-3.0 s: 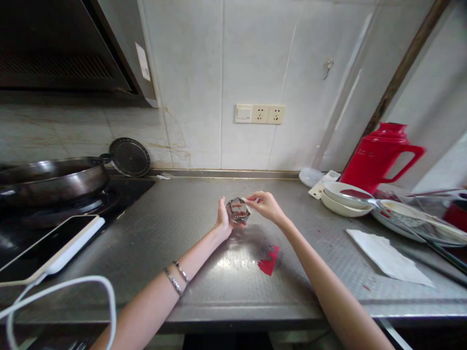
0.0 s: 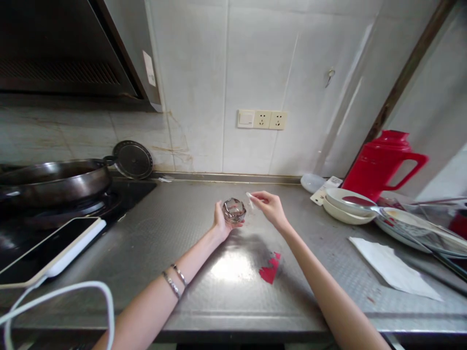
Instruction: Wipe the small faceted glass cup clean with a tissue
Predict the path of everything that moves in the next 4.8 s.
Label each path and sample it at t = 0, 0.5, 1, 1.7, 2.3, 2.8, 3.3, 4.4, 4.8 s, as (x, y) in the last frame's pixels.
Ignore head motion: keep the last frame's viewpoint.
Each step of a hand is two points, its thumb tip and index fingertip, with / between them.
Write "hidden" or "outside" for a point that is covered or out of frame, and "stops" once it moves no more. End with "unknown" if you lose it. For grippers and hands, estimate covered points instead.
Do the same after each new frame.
small faceted glass cup: (234, 211) (234, 210) (236, 212) (242, 207) (238, 210) (240, 210) (240, 219) stops
small folded white tissue: (250, 199) (246, 206) (247, 206) (250, 201) (257, 196) (258, 198) (257, 200) (237, 204) (234, 205)
left hand: (223, 202)/(239, 204) (223, 198)/(240, 202) (225, 199)/(242, 205) (250, 222)/(233, 194) (244, 223)/(236, 200) (245, 226)/(239, 201) (246, 238)/(241, 208) (239, 233)/(236, 205) (239, 234)/(237, 207)
right hand: (250, 198)/(249, 199) (245, 204)/(240, 208) (242, 209)/(240, 212) (246, 203)/(244, 197) (249, 200)/(255, 191) (250, 203)/(254, 197) (248, 203)/(253, 201) (241, 207)/(233, 205) (241, 210)/(232, 208)

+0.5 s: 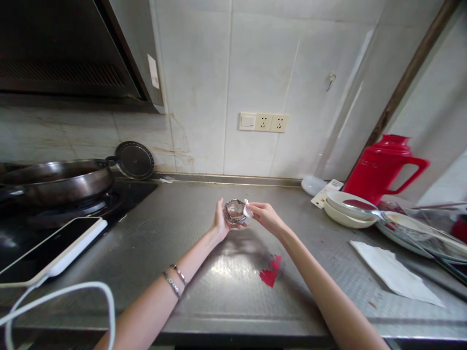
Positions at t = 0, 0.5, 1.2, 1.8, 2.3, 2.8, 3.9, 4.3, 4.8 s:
small faceted glass cup: (236, 212) (237, 214) (244, 209) (240, 211) (241, 212) (241, 221) (238, 220) stops
small folded white tissue: (247, 208) (248, 208) (251, 203) (259, 198) (260, 200) (259, 202) (239, 206) (236, 207) (249, 202)
left hand: (224, 200)/(241, 204) (227, 201)/(243, 207) (251, 224)/(235, 196) (245, 225)/(238, 202) (246, 228)/(241, 203) (248, 240)/(243, 210) (240, 235)/(237, 206) stops
right hand: (246, 206)/(242, 210) (244, 211)/(241, 214) (248, 205)/(245, 199) (251, 202)/(256, 193) (252, 205)/(255, 199) (250, 205)/(254, 203) (242, 209)/(235, 207) (243, 213)/(234, 209) (249, 204)/(243, 203)

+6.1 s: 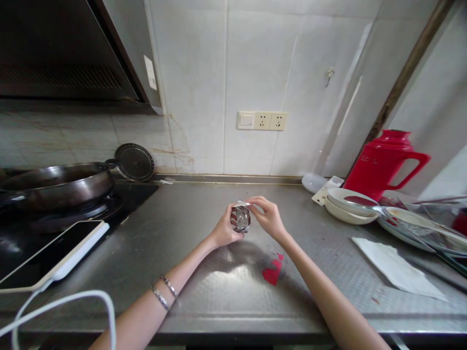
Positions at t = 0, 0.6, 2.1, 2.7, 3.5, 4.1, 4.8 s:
right hand: (249, 206)/(245, 205) (247, 208)/(239, 207) (248, 216)/(237, 207) (251, 203)/(245, 204) (249, 215)/(239, 207) (246, 210)/(238, 206) (241, 221)/(228, 213)

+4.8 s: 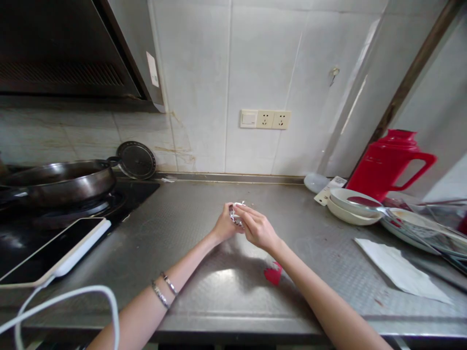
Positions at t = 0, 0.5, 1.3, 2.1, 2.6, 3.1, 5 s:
small folded white tissue: (237, 205) (254, 197) (243, 203) (243, 206) (243, 207) (244, 206) (240, 204)
left hand: (247, 231)/(237, 206) (247, 227)/(236, 205) (250, 224)/(240, 203) (251, 228)/(242, 213) (250, 223)/(241, 213) (255, 226)/(247, 214) (247, 222)/(245, 215)
right hand: (244, 220)/(230, 211) (258, 202)/(251, 199) (249, 211)/(240, 205) (247, 211)/(238, 206) (250, 213)/(240, 208) (249, 212)/(239, 206) (244, 218)/(232, 212)

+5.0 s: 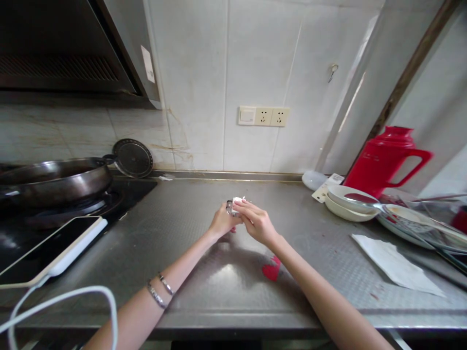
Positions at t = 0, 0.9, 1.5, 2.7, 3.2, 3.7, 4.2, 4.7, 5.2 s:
small faceted glass cup: (232, 208) (236, 212) (237, 210) (236, 210) (238, 213) (235, 211) (241, 215) (239, 212) (239, 209)
small folded white tissue: (238, 201) (241, 202) (251, 198) (243, 198) (239, 202) (237, 206) (240, 202) (241, 204) (251, 195)
left hand: (245, 219)/(242, 213) (245, 212)/(242, 212) (243, 208)/(242, 214) (247, 225)/(233, 196) (247, 227)/(238, 200) (246, 223)/(236, 200) (251, 230)/(243, 205) (252, 221)/(244, 208) (254, 218)/(243, 208)
right hand: (242, 215)/(230, 209) (245, 207)/(238, 201) (256, 196)/(249, 196) (244, 202)/(238, 201) (242, 207)/(235, 203) (242, 212)/(232, 207) (246, 202)/(238, 200) (246, 209)/(234, 204) (254, 200)/(245, 194)

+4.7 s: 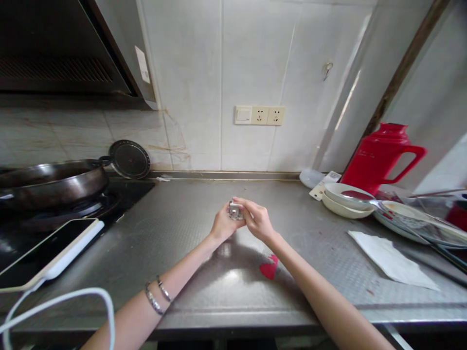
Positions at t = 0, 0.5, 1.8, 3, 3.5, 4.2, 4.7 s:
small folded white tissue: (237, 203) (247, 194) (235, 204) (238, 205) (246, 197) (247, 197) (235, 197)
left hand: (248, 220)/(240, 207) (250, 217)/(240, 207) (240, 219)/(230, 200) (242, 218)/(231, 203) (246, 218)/(231, 203) (245, 218)/(231, 204) (245, 217)/(232, 199)
right hand: (242, 208)/(231, 203) (250, 199)/(241, 193) (239, 215)/(226, 211) (237, 216)/(227, 214) (250, 199)/(246, 200) (250, 198)/(247, 199) (237, 210)/(233, 197)

